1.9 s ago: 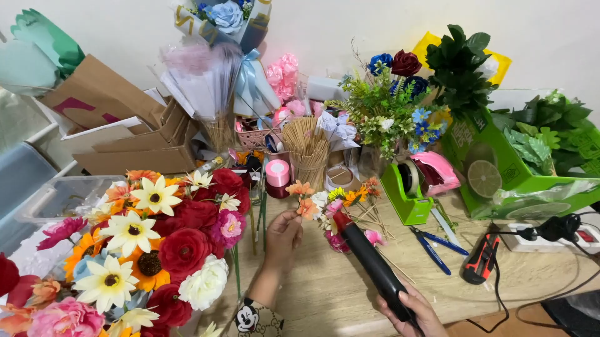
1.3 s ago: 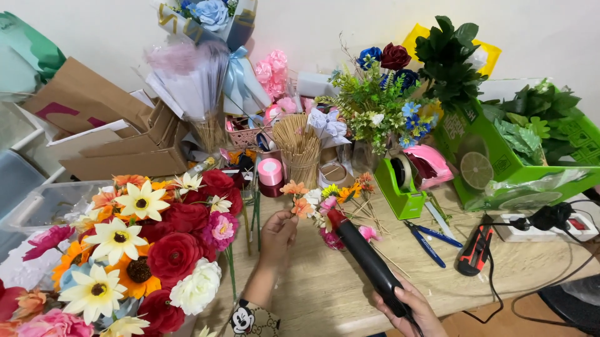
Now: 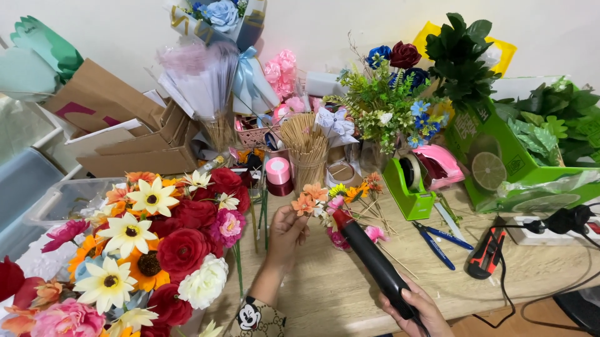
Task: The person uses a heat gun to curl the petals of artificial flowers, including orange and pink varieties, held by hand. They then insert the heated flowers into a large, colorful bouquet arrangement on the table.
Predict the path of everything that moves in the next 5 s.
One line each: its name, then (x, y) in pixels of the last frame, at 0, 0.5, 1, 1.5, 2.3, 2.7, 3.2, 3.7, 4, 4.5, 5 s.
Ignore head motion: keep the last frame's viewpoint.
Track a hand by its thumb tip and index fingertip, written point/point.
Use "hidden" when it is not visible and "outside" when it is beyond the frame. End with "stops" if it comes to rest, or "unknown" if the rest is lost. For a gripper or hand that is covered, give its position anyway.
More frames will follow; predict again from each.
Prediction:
black heat gun with red nozzle: (378, 266) (388, 268) (388, 274) (398, 276) (405, 271) (411, 270) (414, 274) (413, 276) (406, 274) (410, 293) (407, 283)
orange artificial flower sprig: (308, 199) (317, 207) (317, 208) (335, 214) (342, 233) (341, 236) (342, 242) (343, 249) (341, 249) (348, 247) (346, 253)
left hand: (305, 217)/(300, 210) (308, 220)/(311, 214) (310, 221)/(308, 216) (321, 229)/(321, 219) (330, 242)/(331, 232) (329, 244)/(328, 238) (331, 249)/(330, 243) (332, 255)/(327, 250) (332, 256)/(327, 251) (331, 253)/(325, 248) (333, 258)/(329, 253)
right hand: (403, 291)/(383, 273) (413, 306)/(399, 267) (426, 323)/(402, 270) (430, 313)/(412, 271) (442, 308)/(417, 263) (450, 307)/(425, 264) (457, 310)/(428, 267) (462, 312)/(431, 270) (448, 308)/(422, 268) (452, 325)/(424, 281) (446, 318)/(421, 273)

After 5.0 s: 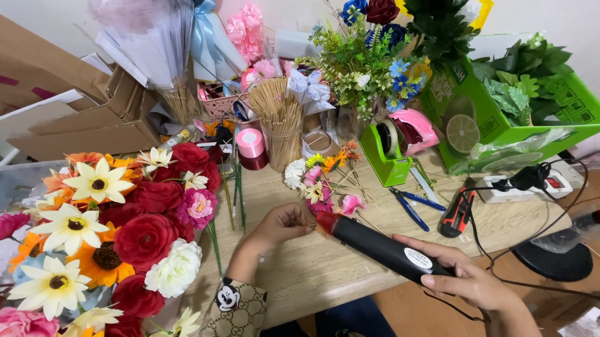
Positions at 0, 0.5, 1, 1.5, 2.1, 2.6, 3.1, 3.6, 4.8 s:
black heat gun with red nozzle: (384, 249) (385, 244) (383, 245) (383, 247) (388, 250) (392, 265) (388, 249) (389, 248) (388, 268)
right hand: (422, 280)/(398, 239) (424, 278)/(402, 238) (421, 277)/(398, 236) (422, 276)/(398, 235) (427, 280)/(401, 239) (435, 295)/(407, 251) (427, 280)/(401, 237) (427, 279)/(402, 237) (432, 300)/(401, 253)

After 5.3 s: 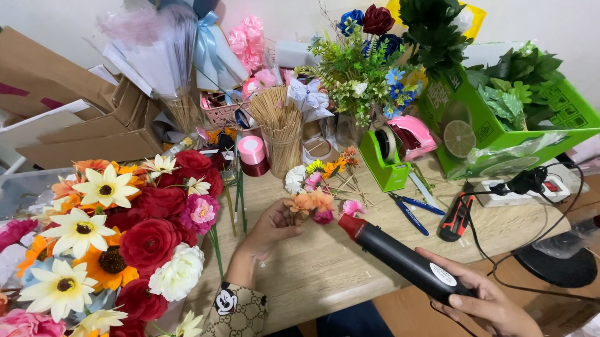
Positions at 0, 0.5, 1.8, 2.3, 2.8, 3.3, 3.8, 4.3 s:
black heat gun with red nozzle: (405, 263) (394, 250) (399, 254) (403, 259) (395, 264) (390, 266) (385, 264) (384, 259)
orange artificial flower sprig: (312, 202) (297, 201) (302, 224) stops
left hand: (303, 232)/(302, 208) (298, 221)/(301, 203) (305, 231)/(299, 229) (302, 229)/(293, 230) (303, 230)/(296, 230) stops
right hand: (449, 298)/(420, 255) (433, 286)/(411, 241) (444, 293)/(417, 246) (450, 298)/(421, 251) (443, 299)/(415, 251) (435, 304)/(408, 255) (429, 300)/(403, 252) (427, 297)/(401, 248)

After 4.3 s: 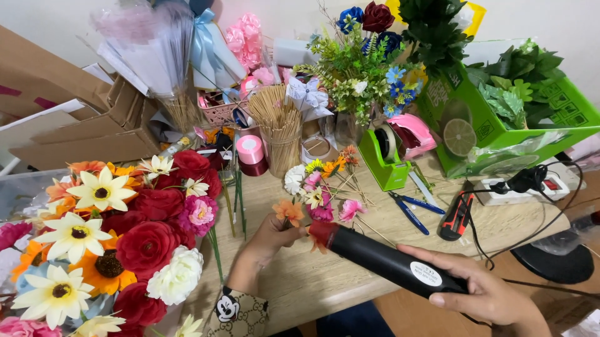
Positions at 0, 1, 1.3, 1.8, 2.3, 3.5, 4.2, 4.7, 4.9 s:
black heat gun with red nozzle: (385, 260) (389, 267) (389, 260) (397, 259) (394, 256) (340, 216) stops
orange artificial flower sprig: (299, 222) (298, 215) (299, 219) (295, 216) (293, 214) (271, 196) (263, 188) (271, 190) (275, 193)
left hand: (306, 231)/(299, 234) (304, 223)/(281, 235) (306, 227)/(287, 237) (301, 223)/(281, 235) (299, 220)/(281, 233) (279, 200)/(275, 216) (269, 194)/(268, 201) (273, 198)/(275, 197) (276, 195)/(276, 191)
right hand: (429, 299)/(402, 249) (434, 306)/(405, 254) (432, 297)/(406, 248) (441, 300)/(414, 249) (436, 294)/(413, 247) (370, 231)/(356, 205) (291, 167)/(284, 158) (286, 175)/(282, 164) (286, 178)/(277, 167)

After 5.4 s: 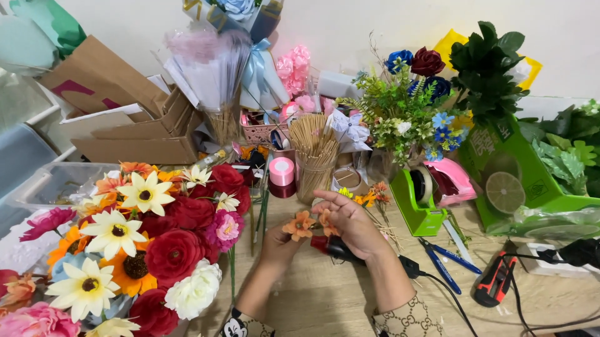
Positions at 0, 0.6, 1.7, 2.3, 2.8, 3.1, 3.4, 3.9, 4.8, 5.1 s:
orange artificial flower sprig: (311, 225) (302, 204) (302, 207) (302, 211) (307, 213) (298, 208) (297, 208) (307, 215) (297, 211) (299, 208)
left hand: (310, 232)/(311, 226) (300, 222)/(300, 210) (300, 222)/(297, 222) (303, 221)/(305, 221) (306, 224)/(308, 225) (300, 218)/(304, 217) (298, 221)/(302, 209) (308, 231)/(310, 228) (294, 226)/(294, 216) (299, 226)/(291, 201)
right hand: (325, 214)/(315, 193) (308, 214)/(314, 204) (314, 207)/(310, 201) (312, 215)/(310, 197) (319, 206)/(310, 195) (309, 219)/(306, 197) (303, 227)/(304, 199) (311, 219)/(310, 198) (287, 238)/(283, 237) (302, 224)/(296, 221)

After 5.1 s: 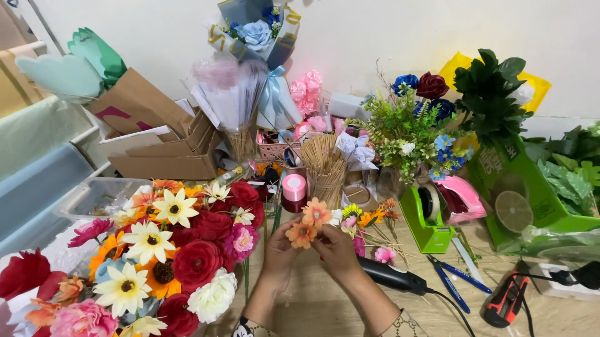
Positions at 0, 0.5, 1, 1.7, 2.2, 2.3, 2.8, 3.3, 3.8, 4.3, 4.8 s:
black heat gun with red nozzle: (375, 271) (375, 271) (370, 273) (389, 303) (376, 301) (373, 301) (383, 303) (387, 293) (370, 304) (362, 288) (362, 280)
orange artificial flower sprig: (308, 224) (296, 236) (298, 232) (305, 234) (308, 233) (305, 231) (310, 230) (317, 234) (307, 228) (309, 230) (313, 233)
left hand: (308, 240)/(301, 217) (301, 245)/(300, 238) (287, 236)/(292, 234) (291, 237)/(296, 234) (299, 240)/(301, 230) (297, 239)/(299, 228) (301, 239)/(304, 230) (306, 244)/(306, 230) (302, 243)/(298, 236) (313, 244)/(309, 232) (318, 247)/(318, 236)
right hand: (311, 238)/(305, 236) (310, 244)/(307, 231) (381, 299)/(385, 259) outside/(384, 309) outside/(376, 298) outside/(379, 297) outside/(394, 292) (418, 316)/(395, 279) outside/(388, 293) (372, 335)/(377, 287) (370, 328)/(378, 281)

